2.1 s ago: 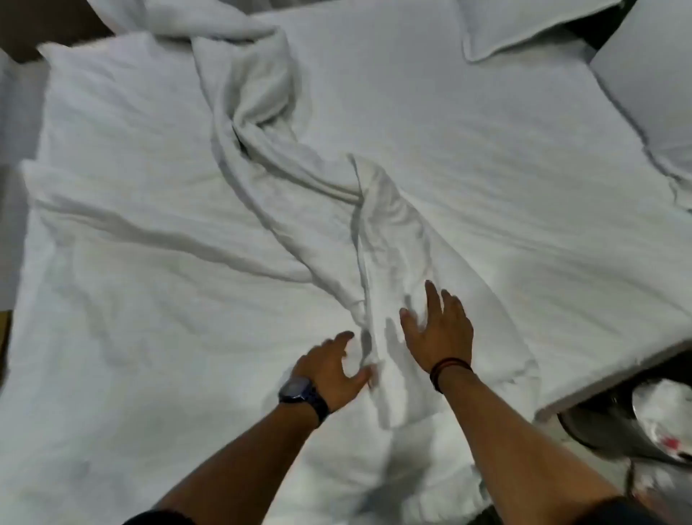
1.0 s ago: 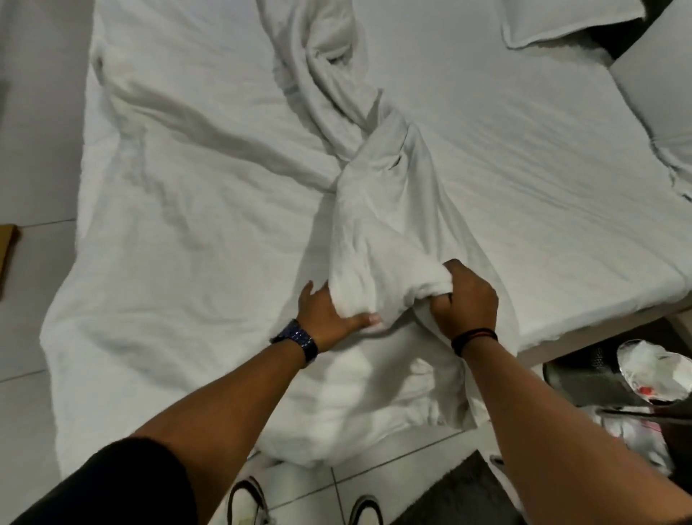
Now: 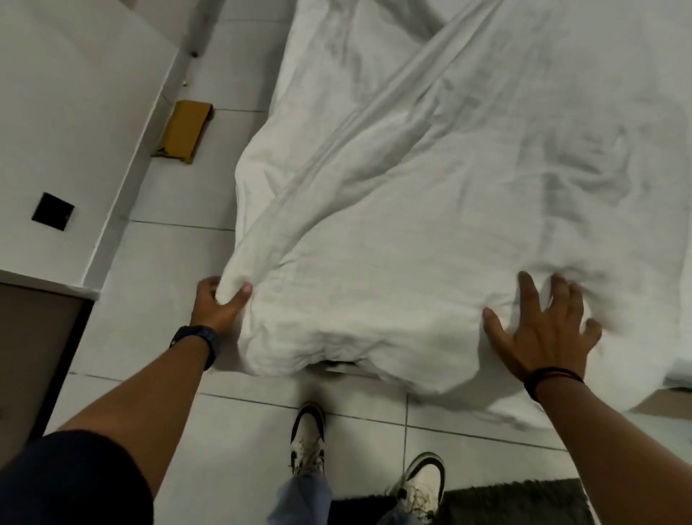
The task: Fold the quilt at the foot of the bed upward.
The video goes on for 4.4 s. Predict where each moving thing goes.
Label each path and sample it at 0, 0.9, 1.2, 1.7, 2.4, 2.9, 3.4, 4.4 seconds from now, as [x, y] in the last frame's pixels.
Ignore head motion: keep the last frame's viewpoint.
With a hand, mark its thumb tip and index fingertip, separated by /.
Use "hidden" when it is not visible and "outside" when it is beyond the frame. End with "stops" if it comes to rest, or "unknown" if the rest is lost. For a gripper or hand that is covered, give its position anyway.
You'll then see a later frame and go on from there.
white quilt: [443, 184] [445, 223] [439, 212] [470, 63] stops
left hand: [253, 288]/[228, 284] [255, 276]/[217, 286] [323, 283]/[302, 244] outside unknown
right hand: [489, 313]/[526, 280] [639, 342]/[683, 389] [523, 306]/[561, 277] outside unknown

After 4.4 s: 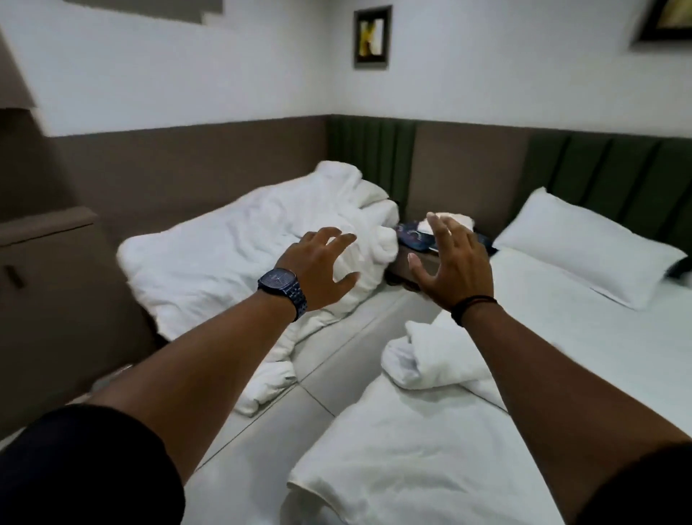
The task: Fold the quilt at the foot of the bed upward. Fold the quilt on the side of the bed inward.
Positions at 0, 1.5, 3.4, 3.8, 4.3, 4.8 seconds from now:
white quilt: [432, 455] outside [487, 518] [480, 518] outside outside
left hand: [356, 273]/[351, 235] [425, 318]/[410, 340] [420, 329]/[420, 328] [416, 339]/[419, 340] [401, 364]/[430, 363] [418, 391]/[447, 395]
right hand: [413, 256]/[431, 219] [422, 379]/[451, 392] [307, 471]/[292, 477] [312, 464]/[305, 483] [341, 425]/[350, 450] [393, 436]/[413, 465]

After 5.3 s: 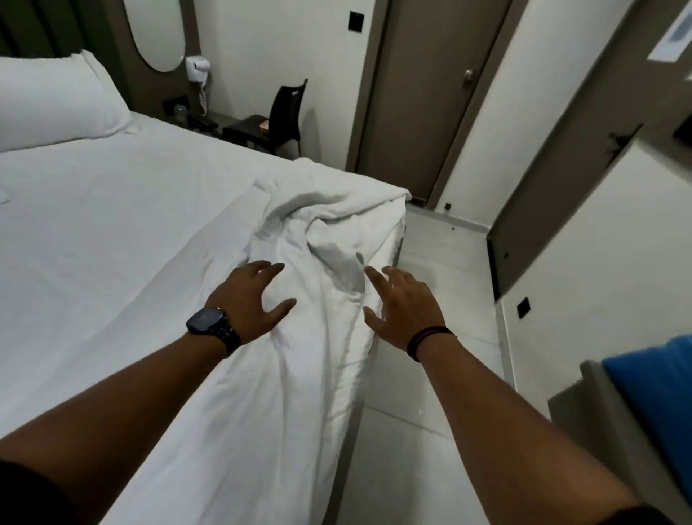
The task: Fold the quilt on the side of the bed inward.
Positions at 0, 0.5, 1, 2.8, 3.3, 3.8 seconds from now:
white quilt: [276, 314] [276, 314] [276, 314] [302, 270] [323, 247] [314, 245]
left hand: [292, 303]/[280, 265] [368, 241]/[353, 217] [360, 236]/[338, 223] [331, 275]/[304, 270] unknown
right hand: [367, 309]/[370, 268] [399, 235]/[396, 206] [376, 214]/[365, 196] [363, 213]/[355, 200] [373, 202]/[374, 194] [403, 222]/[390, 210]

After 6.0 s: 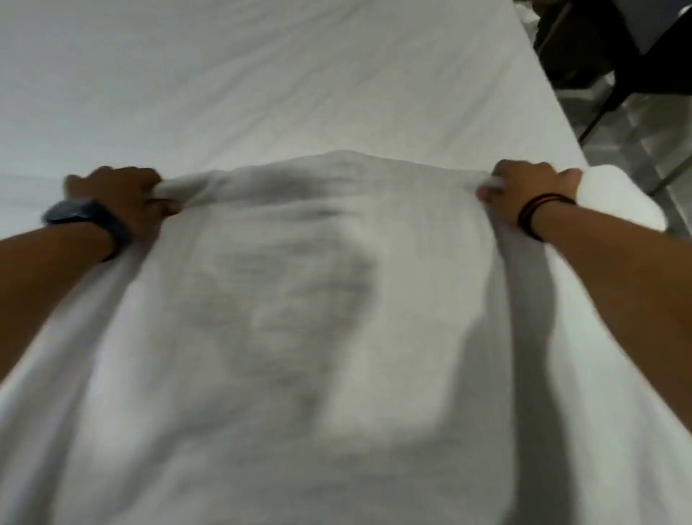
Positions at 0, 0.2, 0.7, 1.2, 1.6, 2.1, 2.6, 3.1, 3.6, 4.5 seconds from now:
white quilt: [335, 336] [270, 335] [144, 358] outside outside outside outside outside outside outside
left hand: [180, 197]/[158, 199] [111, 160]/[99, 146] outside outside outside outside outside outside outside outside
right hand: [491, 185]/[503, 181] [470, 144]/[510, 119] [319, 160]/[332, 152] [124, 186]/[158, 180] outside/[36, 185] outside outside outside outside outside

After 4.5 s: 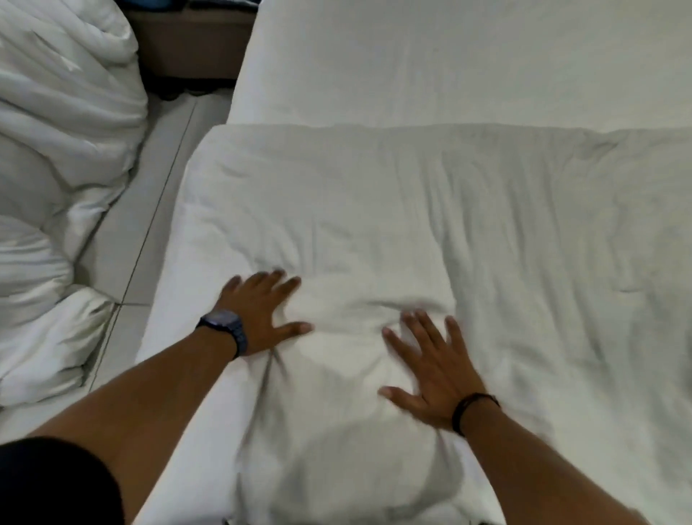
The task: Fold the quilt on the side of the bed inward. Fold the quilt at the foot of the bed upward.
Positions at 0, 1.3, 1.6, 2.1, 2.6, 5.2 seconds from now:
white quilt: [422, 303] [422, 303] [422, 303] [399, 314] [367, 306] [592, 243]
left hand: [309, 323]/[297, 273] [311, 259]/[337, 220] [259, 248]/[293, 220] [240, 142]/[237, 128] [216, 132]/[222, 143] [520, 138]/[542, 120]
right hand: [385, 384]/[389, 325] [344, 293]/[384, 292] [295, 333]/[340, 345] [200, 420]/[199, 511] [131, 438]/[121, 472] [558, 305]/[623, 369]

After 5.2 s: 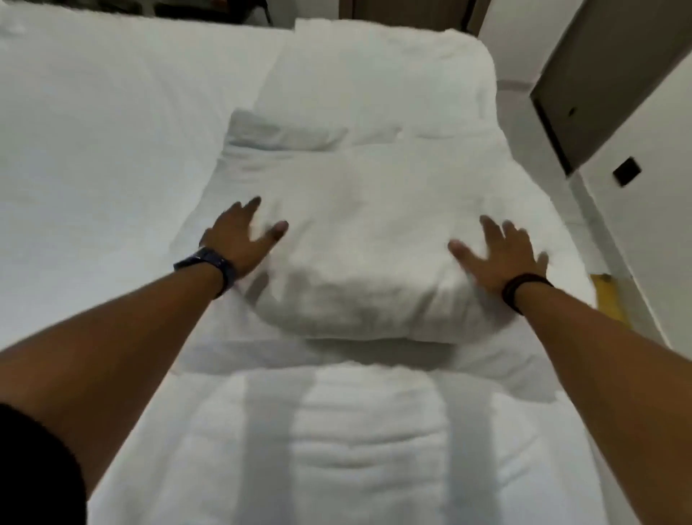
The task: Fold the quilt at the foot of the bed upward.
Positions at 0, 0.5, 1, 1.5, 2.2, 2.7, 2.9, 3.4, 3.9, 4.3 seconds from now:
white quilt: [373, 200] [368, 231] [366, 229] [351, 247] outside [401, 37] [389, 84] [378, 168] [384, 172] [373, 174]
left hand: [285, 218]/[254, 194] [277, 272]/[256, 240] [230, 336]/[248, 283] [188, 347]/[194, 327] outside outside [279, 39]/outside [315, 256]/[304, 182] [252, 239]/[247, 200] [214, 232]/[211, 215]
right hand: [451, 242]/[484, 219] [443, 278]/[475, 255] [487, 340]/[486, 300] [494, 384]/[489, 365] outside outside [555, 40]/outside [416, 239]/[445, 196] [483, 249]/[481, 217] [487, 276]/[486, 254]

